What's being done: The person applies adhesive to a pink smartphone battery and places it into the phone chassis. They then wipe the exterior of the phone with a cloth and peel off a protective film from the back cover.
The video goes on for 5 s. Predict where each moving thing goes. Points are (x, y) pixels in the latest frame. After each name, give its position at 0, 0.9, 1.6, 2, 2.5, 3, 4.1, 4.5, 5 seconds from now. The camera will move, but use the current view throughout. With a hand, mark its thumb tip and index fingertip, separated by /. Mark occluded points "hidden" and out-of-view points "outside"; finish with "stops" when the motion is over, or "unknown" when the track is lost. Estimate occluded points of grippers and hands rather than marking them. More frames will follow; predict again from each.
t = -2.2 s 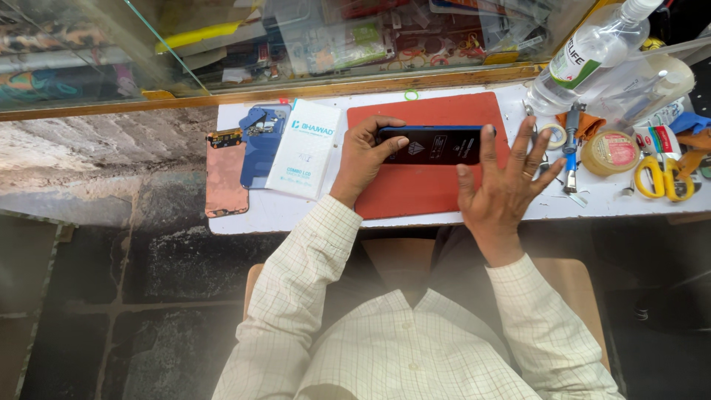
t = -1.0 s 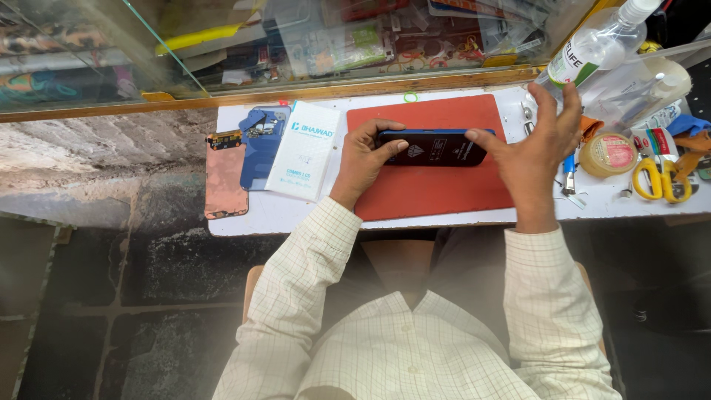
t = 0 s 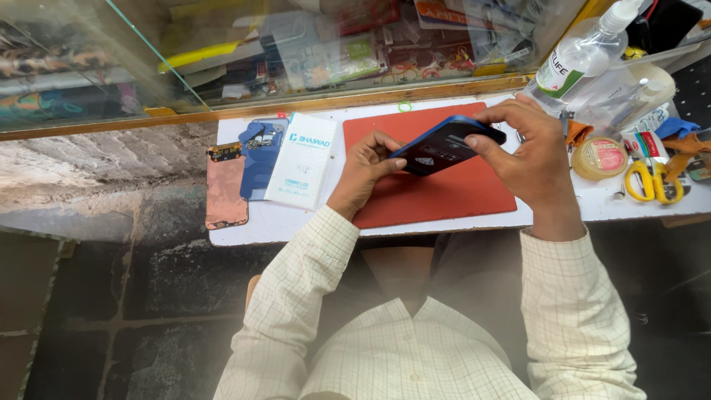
blue smartphone with black screen: (444, 146) (422, 142) (426, 136) (431, 135) (430, 133) (428, 133) (414, 133) (418, 131) (427, 129)
small orange cloth: (579, 132) (579, 132) (579, 132) (579, 132) (579, 132) (592, 111) (442, 106) (531, 112) (559, 129)
left hand: (402, 163)/(394, 149) (415, 123)/(414, 101) (418, 120)/(414, 100) (420, 117)/(417, 98) (420, 116)/(417, 97) (421, 114)/(416, 93) (418, 112)/(418, 91) (417, 111)/(414, 90) (425, 110)/(423, 90)
right hand: (471, 142)/(479, 124) (427, 124)/(434, 102) (612, 154)/(615, 149) (579, 123)/(602, 132) (623, 119)/(633, 122) (608, 112)/(612, 115) (445, 112)/(453, 85) (528, 120)/(531, 98) (701, 136)/(702, 118)

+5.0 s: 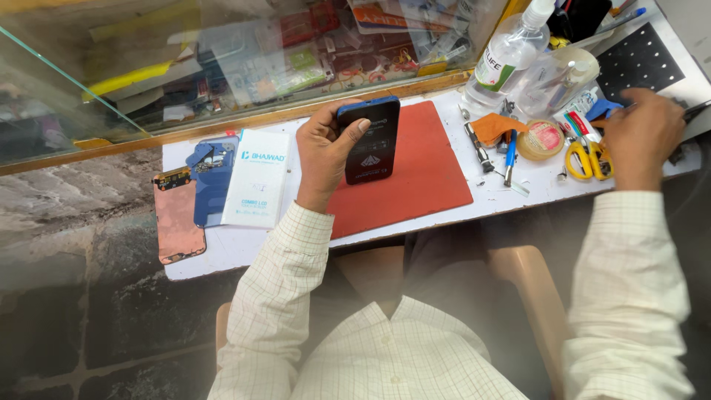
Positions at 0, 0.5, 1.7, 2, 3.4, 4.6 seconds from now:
blue cloth: (604, 109) (628, 87) (602, 103) stops
crumpled dark orange cloth: (603, 124) (603, 124) (617, 70) (587, 39) hidden (425, 116)
left hand: (366, 124)/(361, 104) (369, 124)/(364, 104) (366, 124)/(360, 103) (363, 124)/(358, 103) (360, 125)/(355, 105) (353, 117)/(349, 97)
right hand: (621, 118)/(620, 101) (649, 85)/(653, 80) (628, 66)/(637, 62) (587, 23)/(581, 16) outside (428, 116)/(431, 113)

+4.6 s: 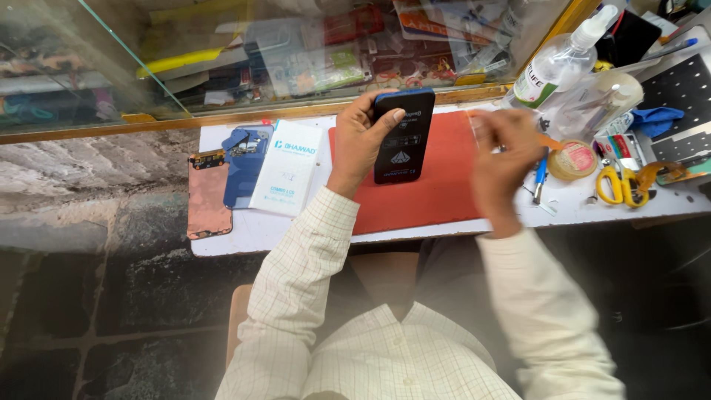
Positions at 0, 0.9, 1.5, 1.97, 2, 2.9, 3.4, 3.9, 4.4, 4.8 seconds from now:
blue smartphone with black screen: (402, 137) (397, 141) (400, 141) (399, 140) (397, 140) (399, 140) (398, 142) (394, 140) (392, 146) (409, 165)
crumpled dark orange cloth: (475, 118) (400, 94) (405, 92) (403, 94) (403, 94) (399, 97) (408, 89) (417, 83) (433, 104) (463, 144)
left hand: (401, 112)/(398, 92) (391, 123)/(390, 90) (393, 126)/(392, 96) (392, 125)/(391, 95) (392, 126)/(391, 95) (392, 125)/(392, 94) (391, 126)/(388, 94) (398, 121)/(403, 91) (375, 137)/(372, 113) (379, 169)/(365, 144)
right hand: (475, 119)/(478, 116) (391, 121)/(383, 91) (394, 122)/(383, 94) (392, 119)/(383, 93) (395, 118)/(385, 91) (394, 120)/(383, 94) (409, 112)/(401, 81) (418, 109)/(415, 80) (436, 115)/(439, 92) (464, 155)/(462, 136)

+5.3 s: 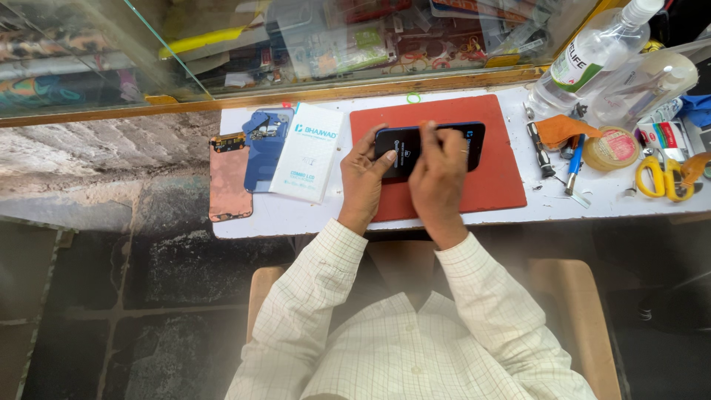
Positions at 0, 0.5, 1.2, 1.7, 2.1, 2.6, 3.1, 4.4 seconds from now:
blue smartphone with black screen: (428, 150) (427, 150) (425, 151) (427, 151) (429, 150) (425, 148) (440, 125) (422, 124)
crumpled dark orange cloth: (427, 124) (453, 123) (462, 120) (479, 130) (492, 137) (507, 146) (486, 146) (452, 77)
left hand: (396, 154)/(386, 125) (394, 154)/(384, 124) (393, 154)/(382, 124) (391, 154)/(381, 125) (394, 153)/(382, 125) (389, 149)/(378, 122) (394, 147)/(376, 123) (423, 98)/(427, 86)
right hand: (426, 148)/(426, 118) (452, 144)/(447, 116) (466, 142)/(455, 113) (408, 151)/(397, 127) (420, 149)/(410, 124) (512, 146)/(509, 129) (494, 124)/(495, 109) (465, 94)/(465, 74)

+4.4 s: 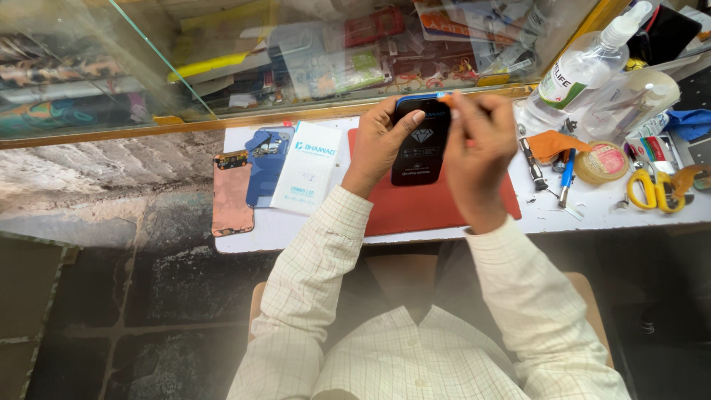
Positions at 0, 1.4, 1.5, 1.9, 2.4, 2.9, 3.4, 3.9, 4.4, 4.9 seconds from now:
blue smartphone with black screen: (420, 140) (419, 143) (419, 145) (420, 142) (417, 142) (415, 141) (413, 140) (394, 134) stops
crumpled dark orange cloth: (447, 97) (442, 97) (438, 98) (422, 108) (454, 109) (447, 137) (443, 157) (444, 182) (464, 155) (414, 114)
left hand: (420, 116)/(424, 104) (419, 126)/(422, 107) (418, 125)/(422, 109) (416, 124)/(419, 111) (414, 124)/(415, 105) (411, 123)/(412, 104) (408, 122)/(409, 102) (378, 110)/(375, 96) (368, 111)/(367, 99) (378, 118)/(375, 101)
right hand: (459, 112)/(459, 94) (448, 114)/(444, 89) (432, 119)/(427, 91) (428, 125)/(421, 103) (451, 125)/(451, 103) (445, 152)/(445, 132) (438, 173)/(440, 152) (441, 192)/(434, 176) (475, 155)/(477, 139) (419, 133)/(419, 112)

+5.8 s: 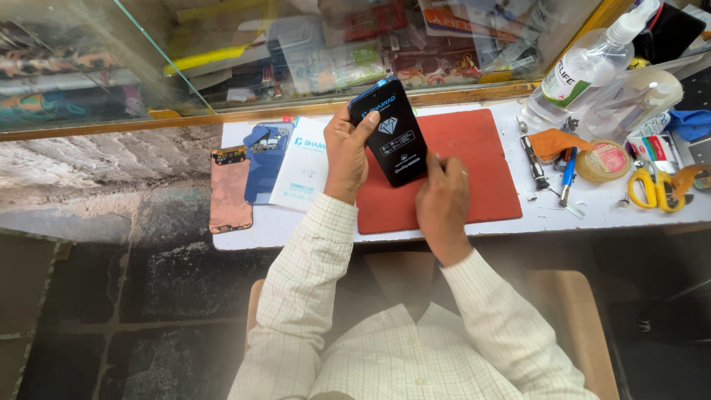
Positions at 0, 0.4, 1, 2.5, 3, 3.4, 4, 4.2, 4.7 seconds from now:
blue smartphone with black screen: (391, 132) (395, 132) (418, 148) (428, 151) (430, 153) (413, 130) (440, 141) (437, 151) (431, 150)
crumpled dark orange cloth: (433, 158) (421, 91) (535, 153) stops
left hand: (376, 114)/(372, 98) (385, 115)/(381, 99) (408, 116)/(412, 102) (417, 111)/(420, 93) (418, 118)/(421, 97) (373, 104)/(370, 91) (402, 144)/(388, 111) (438, 133)/(438, 98) (424, 126)/(423, 108)
right hand: (430, 171)/(429, 148) (416, 107)/(417, 87) (495, 136)/(527, 107) (442, 149)/(450, 130) (444, 149)/(452, 132) (442, 176)/(453, 158) (468, 123)/(465, 105) (454, 127)/(448, 104) (471, 109)/(471, 107)

